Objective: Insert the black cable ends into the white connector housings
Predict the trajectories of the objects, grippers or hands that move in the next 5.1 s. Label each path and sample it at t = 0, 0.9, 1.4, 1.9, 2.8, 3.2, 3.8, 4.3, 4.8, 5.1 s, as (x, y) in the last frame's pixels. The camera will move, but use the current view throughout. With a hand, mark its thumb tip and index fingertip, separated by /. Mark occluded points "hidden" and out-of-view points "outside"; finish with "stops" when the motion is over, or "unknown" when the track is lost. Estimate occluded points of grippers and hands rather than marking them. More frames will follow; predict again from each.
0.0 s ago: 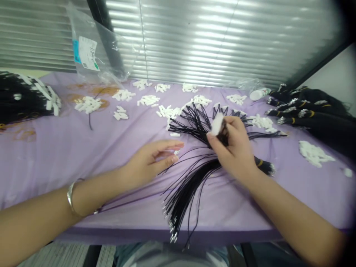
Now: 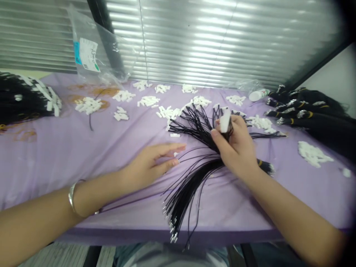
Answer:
white connector housing: (176, 154) (176, 154) (176, 154) (176, 153) (175, 150) (166, 141) (169, 148) (173, 159) (175, 158) (175, 157)
left hand: (181, 163)/(187, 150) (182, 180)/(187, 182) (173, 161)/(181, 159) (176, 156)/(181, 155) (174, 152)/(177, 145) (170, 142)/(169, 136) (173, 151)/(174, 146) (178, 165)/(182, 154) (178, 163)/(180, 153) (178, 162)/(179, 153)
right hand: (215, 133)/(213, 134) (210, 127)/(207, 122) (199, 130)/(197, 130) (188, 164)/(187, 167) (194, 169)/(192, 173) (194, 176)/(193, 177) (197, 173)/(198, 177) (191, 165)/(187, 165) stops

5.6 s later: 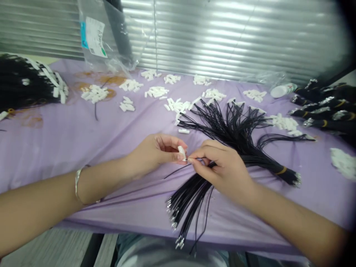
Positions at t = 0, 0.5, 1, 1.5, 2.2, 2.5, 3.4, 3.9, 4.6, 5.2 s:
white connector housing: (182, 153) (176, 141) (179, 145) (182, 150) (183, 155) (183, 155) (182, 154) (178, 150) (181, 155) (181, 158)
black cable with metal terminal: (194, 159) (191, 143) (193, 152) (195, 156) (194, 156) (193, 156) (192, 156) (185, 156) (190, 156) (191, 156)
black cable with metal terminal: hidden hidden hidden (203, 166) (193, 163) (192, 162) (192, 160) (191, 165) stops
left hand: (185, 159)/(187, 151) (181, 145)/(181, 134) (184, 151)/(186, 139) (187, 155)/(190, 142) (187, 160)/(190, 149) (187, 160)/(190, 149) (186, 161)/(187, 148) (183, 155)/(184, 145) (185, 161)/(187, 149) (186, 162)/(187, 153)
right hand: (191, 160)/(188, 162) (177, 188)/(179, 190) (185, 190)/(186, 192) (205, 168)/(208, 171) (201, 166)/(200, 169) (200, 166)/(200, 171) (198, 162)/(200, 165) (194, 165)/(190, 166) (197, 165)/(195, 168) (196, 168)/(195, 172)

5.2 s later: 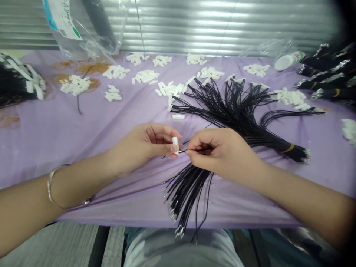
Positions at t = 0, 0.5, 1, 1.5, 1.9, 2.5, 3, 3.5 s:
white connector housing: (176, 145) (174, 144) (160, 119) (167, 129) (171, 132) stops
black cable with metal terminal: (186, 142) (182, 131) (178, 119) (183, 126) (187, 133) (185, 133) (184, 134) hidden
black cable with metal terminal: (185, 151) (180, 150) (179, 120) (185, 132) (188, 139) (183, 139) stops
black cable with metal terminal: hidden hidden hidden hidden hidden (184, 151) (188, 143) (193, 134)
left hand: (181, 149)/(182, 139) (181, 149)/(180, 139) (165, 121)/(166, 113) (172, 131)/(174, 122) (176, 136)/(177, 119) (176, 135)/(178, 123) (176, 138)/(178, 125) (177, 136)/(180, 121)
right hand: (194, 155)/(192, 159) (184, 151)/(185, 158) (176, 155)/(175, 153) (181, 180)/(180, 177) (183, 173)/(185, 175) (189, 158)/(184, 159) (175, 175)/(176, 179) (196, 139)/(195, 141)

